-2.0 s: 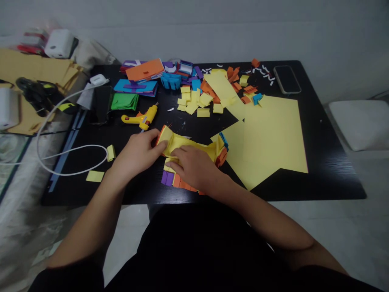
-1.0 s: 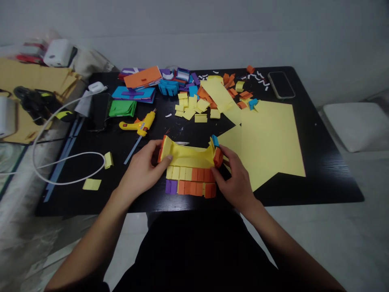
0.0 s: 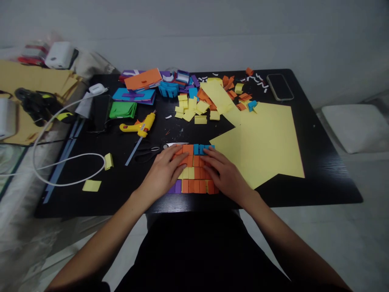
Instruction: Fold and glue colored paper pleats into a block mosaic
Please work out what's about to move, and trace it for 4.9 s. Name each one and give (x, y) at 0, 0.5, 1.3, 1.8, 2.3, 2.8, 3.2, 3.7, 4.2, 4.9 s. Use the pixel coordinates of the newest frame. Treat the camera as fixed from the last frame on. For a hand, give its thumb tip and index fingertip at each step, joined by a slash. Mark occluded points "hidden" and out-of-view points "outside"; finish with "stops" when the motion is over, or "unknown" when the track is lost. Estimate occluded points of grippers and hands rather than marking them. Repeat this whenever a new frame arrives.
left hand: (185, 164)/(190, 155) (194, 191)/(196, 171) (190, 186)/(196, 165) (183, 191)/(184, 162) (171, 187)/(177, 169) (186, 187)/(188, 171) (183, 185)/(184, 169) (179, 191)/(175, 170) (176, 191)/(172, 165) (181, 194)/(176, 162)
right hand: (206, 165)/(197, 157) (199, 192)/(196, 175) (204, 185)/(200, 182) (202, 187)/(196, 179) (196, 191)/(191, 180) (200, 190)/(197, 183) (216, 191)/(207, 184) (229, 179)/(223, 176) (229, 179)/(223, 174) (218, 188)/(212, 173)

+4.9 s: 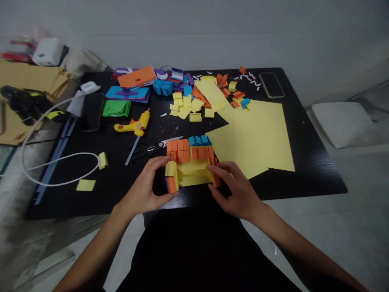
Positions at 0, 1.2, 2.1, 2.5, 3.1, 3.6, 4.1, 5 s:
yellow folded paper craft with multicolored tabs: (191, 163) (191, 163) (191, 168) (193, 167) (193, 172) (193, 173) (195, 173) (197, 179)
left hand: (177, 191)/(171, 159) (179, 167)/(177, 151) (180, 159)/(175, 154) (184, 161)/(177, 152) (189, 169)/(184, 158) (187, 168)/(187, 162) (181, 168)/(183, 159) (189, 176)/(186, 165)
right hand: (213, 183)/(207, 168) (204, 158)/(204, 142) (199, 164)/(204, 152) (200, 161)/(201, 154) (203, 172)/(203, 154) (201, 170)/(201, 161) (204, 171)/(201, 159) (199, 175)/(204, 172)

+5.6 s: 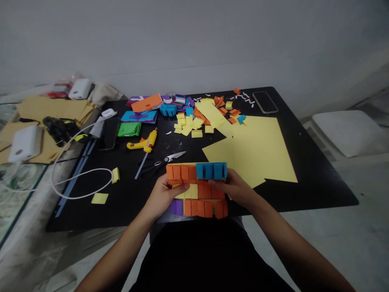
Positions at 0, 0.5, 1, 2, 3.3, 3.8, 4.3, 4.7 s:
yellow folded paper craft with multicolored tabs: (198, 190) (198, 190) (196, 187) (197, 188) (192, 181) (193, 182) (193, 182) (195, 188)
left hand: (191, 184)/(189, 177) (193, 185)/(187, 169) (191, 182)/(187, 169) (192, 187)/(190, 179) (187, 175)/(185, 167) (183, 173)/(186, 171) (181, 180)/(191, 172) (182, 187)/(193, 177)
right hand: (207, 185)/(207, 180) (206, 183)/(204, 175) (203, 181)/(204, 173) (211, 185)/(213, 188) (199, 169)/(198, 171) (196, 177)/(198, 173) (202, 175)/(193, 172) (195, 210)/(192, 178)

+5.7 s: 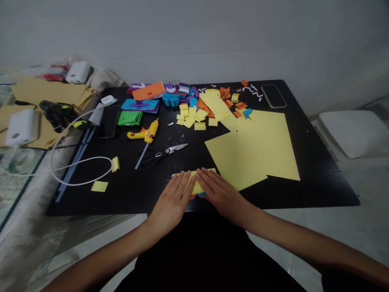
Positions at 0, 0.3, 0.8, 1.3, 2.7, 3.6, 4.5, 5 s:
yellow folded paper craft with multicolored tabs: (196, 184) (196, 184) (200, 181) (185, 176) (206, 205) (209, 202) (207, 193) (202, 196)
left hand: (191, 194)/(198, 176) (192, 197)/(197, 177) (196, 194)/(195, 174) (183, 192)/(183, 175) (195, 195)/(191, 181) (203, 195)/(205, 182) (193, 168)/(190, 159) (195, 168)/(194, 163)
right hand: (203, 192)/(195, 177) (202, 196)/(193, 175) (212, 190)/(206, 169) (202, 200)/(201, 150) (209, 244)/(193, 177) (213, 239)/(197, 170) (233, 161)/(199, 169) (225, 165)/(194, 176)

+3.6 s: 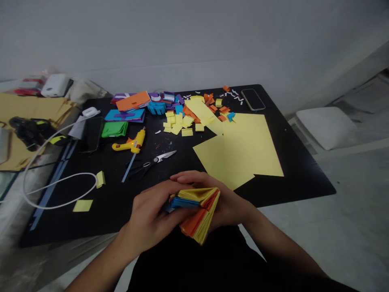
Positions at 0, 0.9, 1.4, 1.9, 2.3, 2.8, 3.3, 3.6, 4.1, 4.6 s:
yellow folded paper craft with multicolored tabs: (196, 211) (196, 200) (191, 203) (188, 205) (187, 206) (190, 206) (191, 195) (195, 188) (188, 184) (184, 182)
left hand: (191, 203)/(191, 191) (181, 176)/(178, 167) (183, 176)/(182, 171) (180, 176)/(182, 175) (175, 176)/(186, 174) (186, 191)/(187, 175) (198, 204)/(195, 183) (186, 200)/(197, 186) (178, 194)/(191, 188) (181, 193)/(174, 172)
right hand: (201, 249)/(181, 180) (219, 165)/(187, 176) (211, 170)/(183, 184) (203, 179)/(178, 177) (199, 178)/(183, 175) (193, 182)/(184, 173) (190, 186)/(195, 170) (187, 199)/(193, 172) (195, 191)/(183, 184) (197, 185)/(202, 176)

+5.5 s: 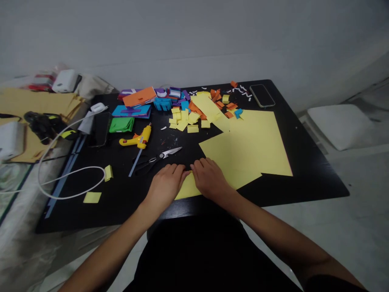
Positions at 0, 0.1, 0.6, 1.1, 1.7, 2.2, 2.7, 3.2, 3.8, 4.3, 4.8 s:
yellow folded paper craft with multicolored tabs: (188, 185) (188, 186) (188, 186) (187, 185) (186, 185) (187, 188) (179, 180) (185, 161) (179, 139) (184, 142) (186, 145)
left hand: (187, 172)/(184, 174) (188, 172)/(183, 177) (187, 171)/(184, 175) (175, 166)/(180, 165) (172, 174)/(173, 176) (170, 176)/(172, 170) (172, 176)/(172, 171) (174, 131)/(175, 131) (184, 138)/(184, 133) (179, 136)/(184, 136) (182, 138)/(183, 135)
right hand: (192, 166)/(194, 171) (191, 166)/(193, 170) (192, 167)/(191, 168) (187, 166)/(185, 154) (184, 169)/(185, 155) (179, 194)/(188, 177) (177, 190)/(186, 179) (184, 162)/(194, 166) (185, 151)/(182, 139) (184, 150)/(185, 145) (183, 154)/(182, 147)

